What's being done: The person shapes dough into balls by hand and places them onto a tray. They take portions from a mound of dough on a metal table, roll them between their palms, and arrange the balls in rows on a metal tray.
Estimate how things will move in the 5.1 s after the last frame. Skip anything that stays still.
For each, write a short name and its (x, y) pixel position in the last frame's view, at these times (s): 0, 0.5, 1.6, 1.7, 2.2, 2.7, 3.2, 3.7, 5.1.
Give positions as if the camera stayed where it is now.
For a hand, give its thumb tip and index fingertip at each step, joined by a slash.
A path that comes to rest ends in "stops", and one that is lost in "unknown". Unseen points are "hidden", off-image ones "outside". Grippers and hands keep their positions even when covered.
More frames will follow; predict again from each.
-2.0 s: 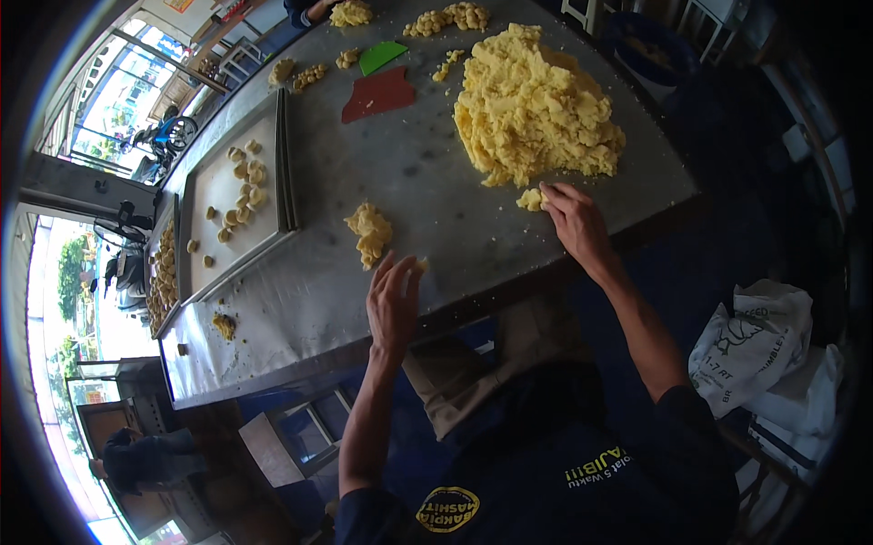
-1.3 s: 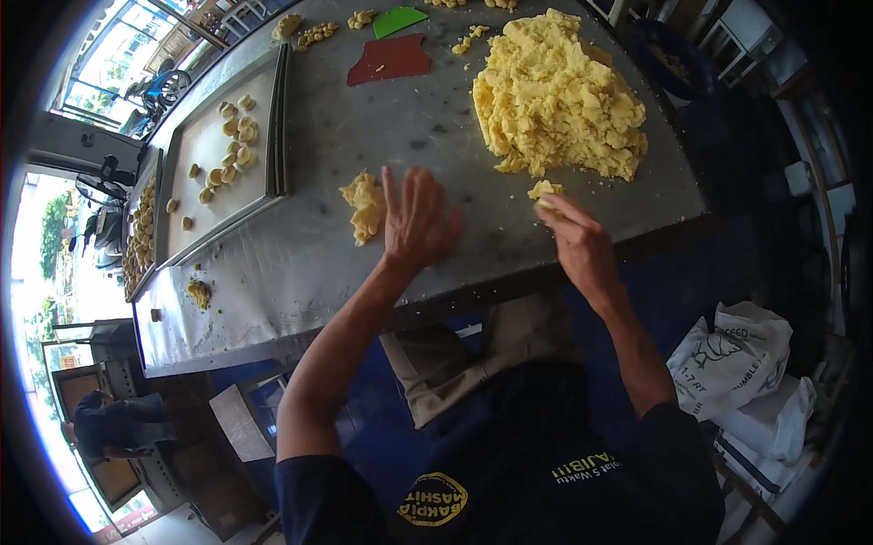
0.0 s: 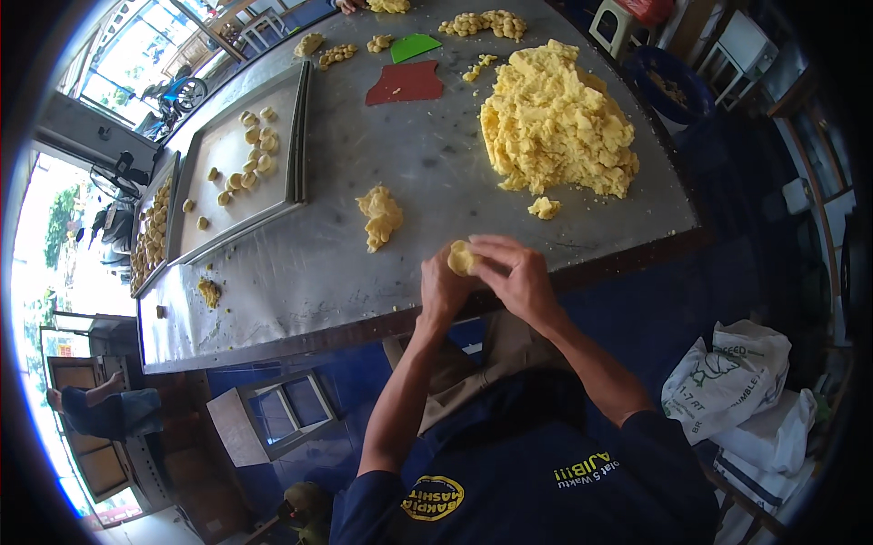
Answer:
small dough piece: (461, 258) (472, 262) (435, 247) (434, 250) (429, 261) (437, 264) hidden hidden hidden
left hand: (477, 261)/(467, 249) (486, 266)/(481, 254) (426, 235)/(442, 234) (438, 242)/(441, 240) (415, 235)/(415, 235) (433, 268)/(431, 252) (384, 223)/(376, 217) (364, 229)/(363, 228) (450, 211)/(436, 195)
right hand: (476, 266)/(469, 248) (481, 261)/(478, 233) (534, 194)/(534, 186) (537, 206)/(533, 191) (549, 213)/(541, 197) (560, 222)/(553, 189) (557, 213)/(554, 185) (556, 208)/(544, 190) (578, 223)/(566, 202)

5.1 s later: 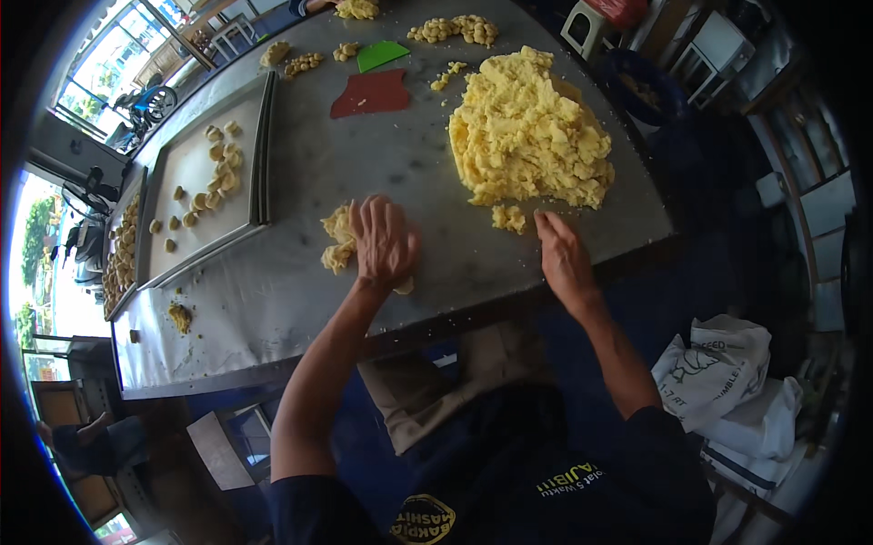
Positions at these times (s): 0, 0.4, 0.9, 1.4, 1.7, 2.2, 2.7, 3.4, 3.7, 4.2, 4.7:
small dough piece: (404, 285) (403, 282) (403, 280) (436, 264) (422, 269) (432, 279) (426, 272) (430, 273) hidden hidden hidden
pinch of yellow filling: hidden (558, 205) (558, 215) (443, 254) (429, 269) hidden hidden hidden hidden hidden hidden
left hand: (415, 229)/(400, 213) (405, 244)/(398, 238) (397, 275)/(392, 269) (430, 256)/(440, 256) (440, 273)/(428, 265) (448, 278)/(439, 266) (449, 269)/(433, 266) (451, 273)/(436, 266) (447, 267)/(441, 271) (408, 254)/(420, 255) (411, 261)/(410, 253)
right hand: (549, 235)/(536, 214) (564, 207)/(557, 195) (574, 234)/(563, 211) (457, 271)/(445, 251) (437, 278)/(426, 262) (430, 276)/(423, 240) (480, 240)/(479, 218) (447, 270)/(439, 244) (464, 242)/(453, 221) (494, 201)/(474, 180) (510, 218)/(485, 198)

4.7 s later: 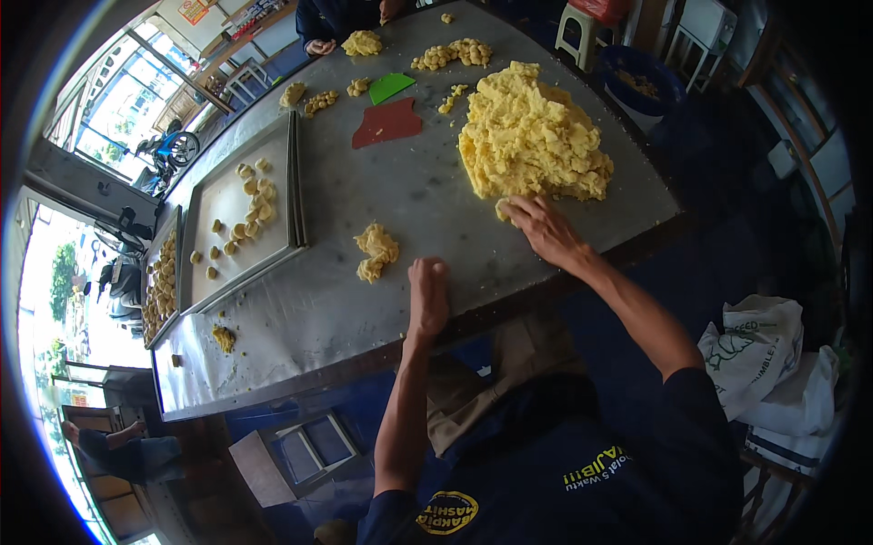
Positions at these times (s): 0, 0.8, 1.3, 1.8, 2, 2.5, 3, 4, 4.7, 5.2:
small dough piece: hidden hidden hidden hidden hidden hidden (429, 297) (439, 289) (438, 284) (453, 277)
pinch of yellow filling: hidden hidden hidden hidden hidden hidden (549, 218) (533, 227) (491, 286) (455, 276)
left hand: (442, 267)/(441, 261) (423, 231)/(419, 231) (354, 272)/(338, 247) (366, 245)/(374, 246) (365, 249)/(367, 248) (404, 294)/(399, 275) (439, 244)/(428, 233) (436, 293)/(423, 286) (429, 282)/(424, 277) (468, 278)/(460, 275)
right hand: (530, 222)/(504, 205) (538, 233)/(518, 216) (532, 221)/(521, 200) (552, 224)/(544, 198) (544, 229)/(537, 204) (556, 234)/(545, 218) (554, 223)/(552, 202) (549, 261)/(536, 233) (503, 292)/(485, 278) (466, 286)/(457, 273)

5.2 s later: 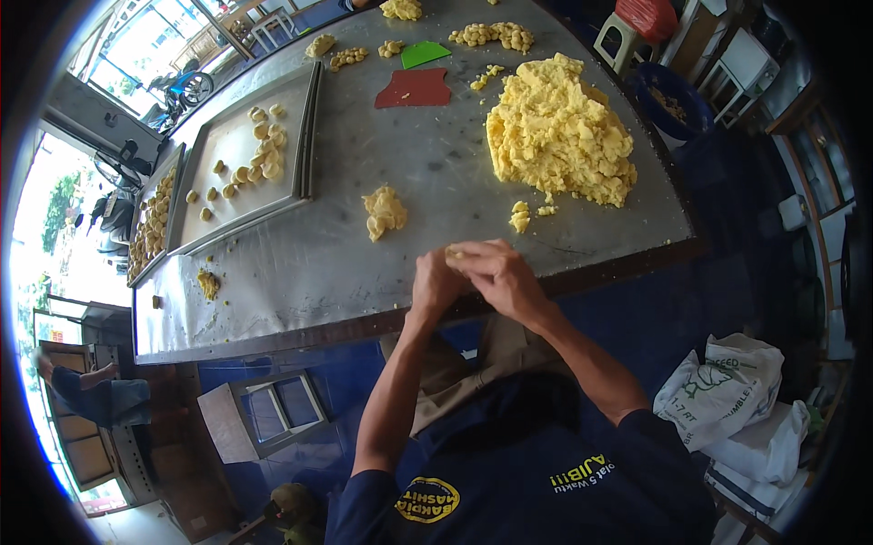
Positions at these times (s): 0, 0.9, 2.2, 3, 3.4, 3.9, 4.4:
small dough piece: (454, 256) hidden (430, 260) hidden hidden hidden hidden
left hand: (470, 259)/(461, 255) (456, 248)/(456, 259) (422, 201)/(417, 204) (383, 237)/(381, 220) (377, 222)/(375, 222) (374, 231)/(372, 226) (402, 275)/(395, 248)
right hand: (469, 267)/(463, 252) (514, 230)/(503, 216) (550, 218)/(542, 197) (561, 227)/(558, 201) (562, 222)/(559, 200) (555, 217)/(550, 206) (561, 227)/(555, 209)

